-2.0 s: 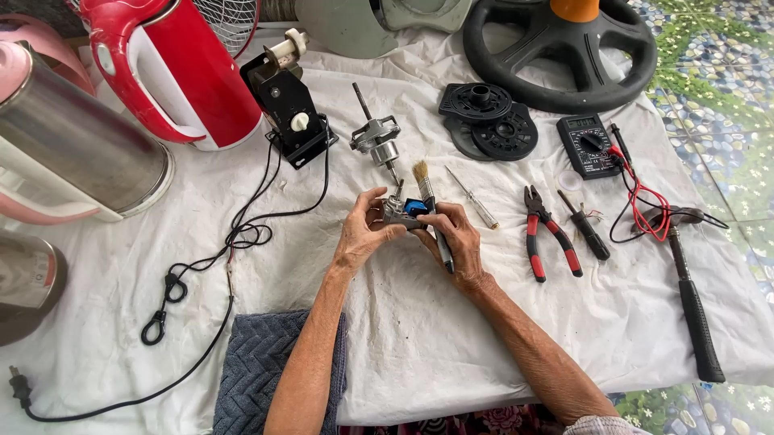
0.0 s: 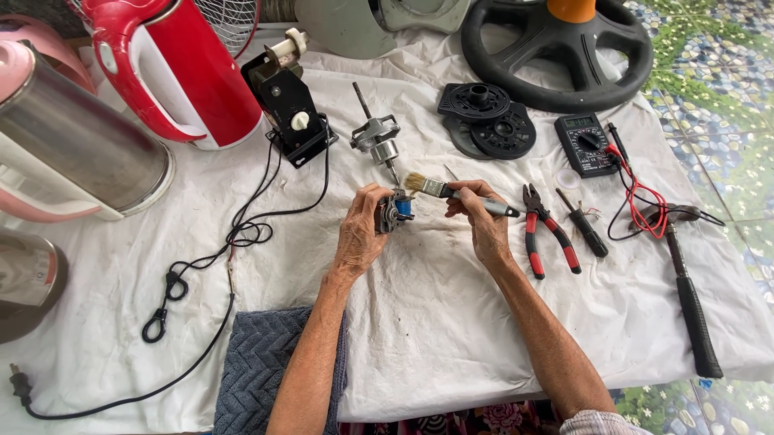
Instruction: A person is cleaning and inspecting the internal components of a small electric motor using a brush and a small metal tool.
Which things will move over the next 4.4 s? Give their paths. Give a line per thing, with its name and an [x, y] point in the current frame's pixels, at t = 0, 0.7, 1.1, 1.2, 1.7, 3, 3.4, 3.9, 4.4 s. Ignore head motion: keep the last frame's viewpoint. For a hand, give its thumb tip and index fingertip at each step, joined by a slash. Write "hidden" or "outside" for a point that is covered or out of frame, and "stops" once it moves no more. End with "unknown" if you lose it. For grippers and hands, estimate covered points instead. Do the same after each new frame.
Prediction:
small motor with blue coil: [393, 211] [382, 206] [379, 202] [381, 203] [382, 203] [383, 204] [376, 207] [381, 209] [380, 211]
paintbrush with black handle: [461, 196] [444, 200] [438, 205] [437, 205] [431, 210] stops
left hand: [388, 229]/[393, 192] [388, 229]/[372, 187] [388, 223]/[364, 185] [388, 224]/[363, 186] [393, 222]/[365, 185] [399, 222]/[369, 181] [396, 224]/[373, 187] [397, 228]/[374, 187] [369, 193]/[360, 180]
right hand: [461, 190]/[451, 185] [438, 206]/[435, 195] [442, 223]/[425, 202] [444, 219]/[425, 204] [449, 216]/[424, 208] [442, 219]/[424, 212] stops

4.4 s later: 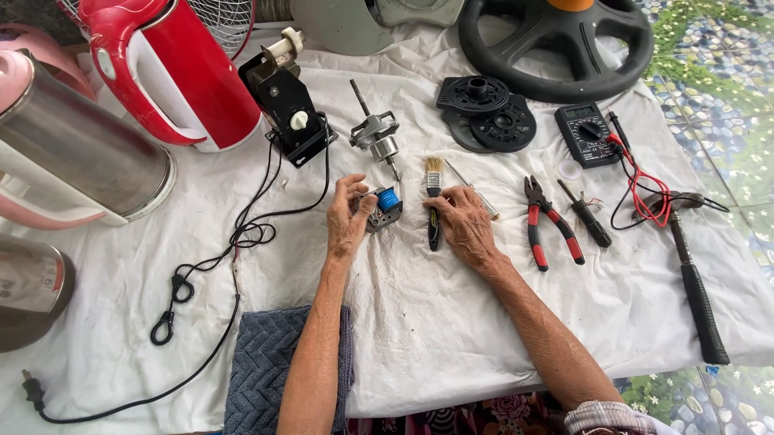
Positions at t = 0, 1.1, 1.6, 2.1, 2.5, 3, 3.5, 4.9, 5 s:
small motor with blue coil: [382, 208] [376, 208] [376, 208] [376, 208] [376, 208] [371, 208] [374, 158] [370, 134] [370, 134]
metal rotor with shaft and housing: [377, 135] [377, 135] [375, 132] [394, 124] [416, 121] [426, 117] stops
left hand: [370, 190]/[360, 177] [347, 179]/[350, 181] [348, 181]/[351, 182] [349, 182]/[352, 182] [346, 180]/[350, 182] [328, 179]/[339, 179] [319, 180]/[329, 178] [339, 181]/[343, 180] [340, 181]/[344, 179]
right hand: [444, 211]/[427, 203] [388, 148]/[407, 120] [353, 135]/[388, 104] [379, 113]/[409, 96] [403, 118]/[426, 94] [361, 208]/[368, 197] [376, 126]/[386, 129] [409, 112]/[440, 97] [412, 111]/[441, 97]

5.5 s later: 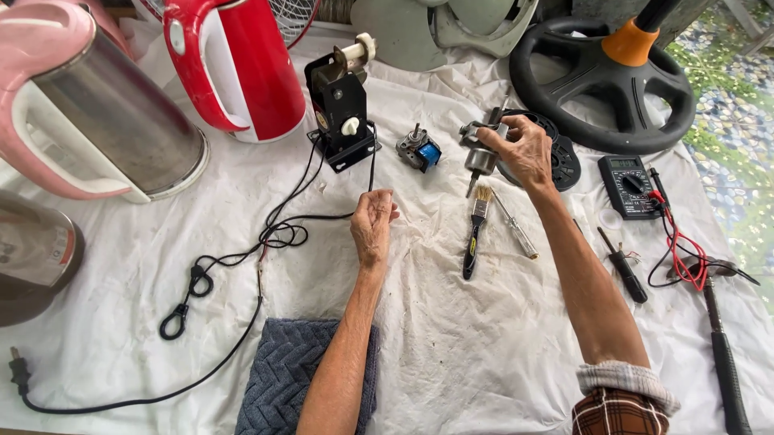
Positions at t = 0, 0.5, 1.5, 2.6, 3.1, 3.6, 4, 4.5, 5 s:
metal rotor with shaft and housing: [485, 145] [441, 250] [447, 256] [447, 259] [445, 253] [424, 228] stops
paintbrush with black handle: [475, 231] [475, 231] [482, 235] [526, 243] [519, 230] [504, 260] [490, 253] [484, 258] [496, 258]
left hand: [390, 193]/[392, 190] [426, 225]/[444, 204] [442, 282]/[446, 210] [440, 281]/[448, 211] [443, 272]/[447, 211] [436, 237]/[420, 203] [437, 231]/[419, 203] stops
right hand: [474, 141]/[493, 126] [427, 257]/[436, 210] [480, 247]/[475, 241] [522, 239]/[505, 242] [518, 223]/[507, 225] [484, 254]/[480, 255] [475, 253]/[467, 253] [479, 253]/[470, 255] [496, 248]/[482, 258]

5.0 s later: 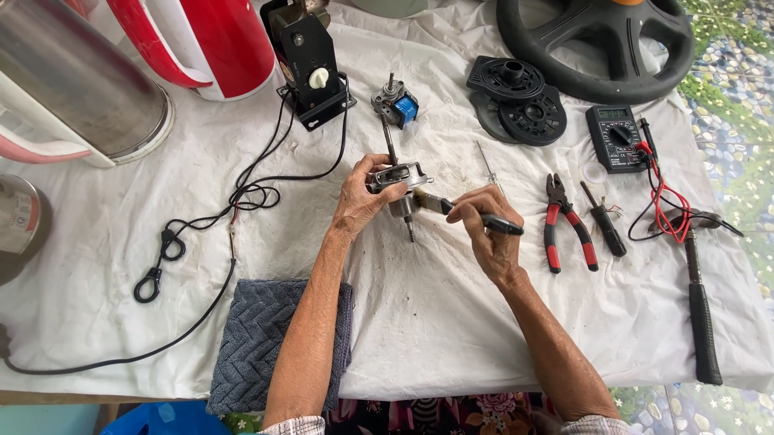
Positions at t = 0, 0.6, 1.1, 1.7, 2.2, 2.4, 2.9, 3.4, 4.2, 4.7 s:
paintbrush with black handle: [468, 213] [448, 218] [457, 204] [502, 184] [490, 185] [491, 186] [485, 186] [499, 179] [485, 186] [472, 192]
left hand: [409, 187]/[393, 160] [398, 185]/[391, 158] [406, 196]/[393, 161] [407, 204]/[402, 159] [407, 214]/[408, 164] [407, 215]/[409, 165] [411, 216]/[405, 158] [408, 212]/[405, 158] [410, 210]/[403, 159] [410, 213]/[401, 166]
right hand: [467, 202]/[455, 214] [439, 221]/[434, 214] [447, 208]/[442, 204] [525, 180]/[512, 179] [511, 176]/[501, 178] [510, 178]/[499, 180] [499, 182]/[488, 185] [521, 172]/[510, 174] [500, 185]/[491, 183] [483, 194]/[477, 189]

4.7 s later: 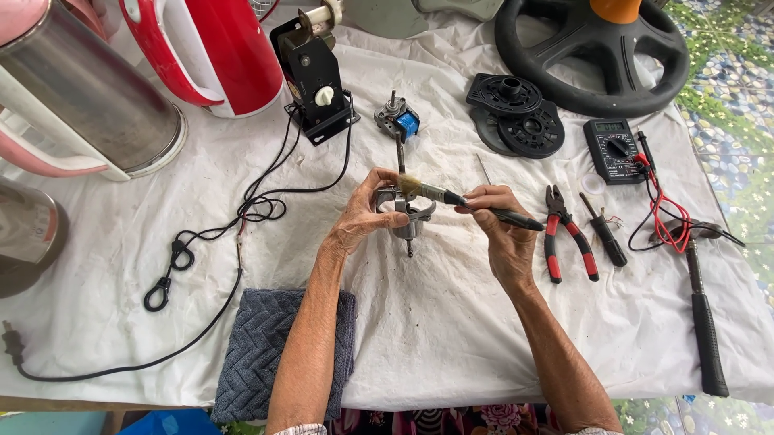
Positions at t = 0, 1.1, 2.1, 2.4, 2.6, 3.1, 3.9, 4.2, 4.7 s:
metal rotor with shaft and housing: [405, 209] [414, 213] [399, 201] [399, 202] [398, 199] [395, 196] [388, 189] [385, 185] [373, 177]
paintbrush with black handle: [469, 203] [505, 192] [494, 203] [499, 199] [500, 204] [451, 215] [469, 204] [473, 204] [463, 206]
left hand: [410, 223]/[401, 179] [408, 234]/[410, 181] [403, 203]/[403, 173] [402, 202]/[398, 175] [397, 189]/[392, 172] [384, 179]/[390, 170] [370, 171]/[375, 168] [366, 169]/[370, 168] [353, 164]/[355, 167]
right hand: [480, 204]/[474, 200] [519, 185]/[505, 188] [509, 187]/[492, 198] [516, 184]/[499, 195] [517, 189]/[497, 201] [444, 228]/[440, 217] [488, 198]/[473, 200] [481, 196]/[469, 201] [470, 201]/[459, 201]

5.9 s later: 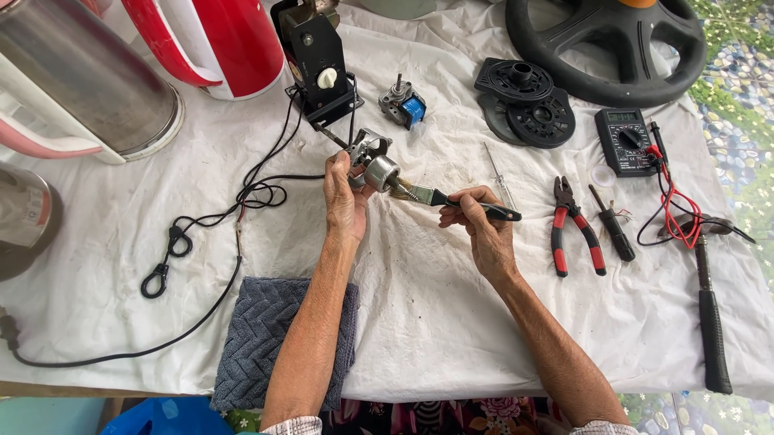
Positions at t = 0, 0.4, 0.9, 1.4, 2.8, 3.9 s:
metal rotor with shaft and housing: [370, 160] [363, 151] [378, 167] [384, 172] [385, 169] [378, 172]
left hand: [341, 154]/[348, 159] [358, 150]/[347, 146] [383, 161]/[362, 151] [390, 167]/[372, 151] [387, 162]/[369, 152] [385, 163]/[372, 153]

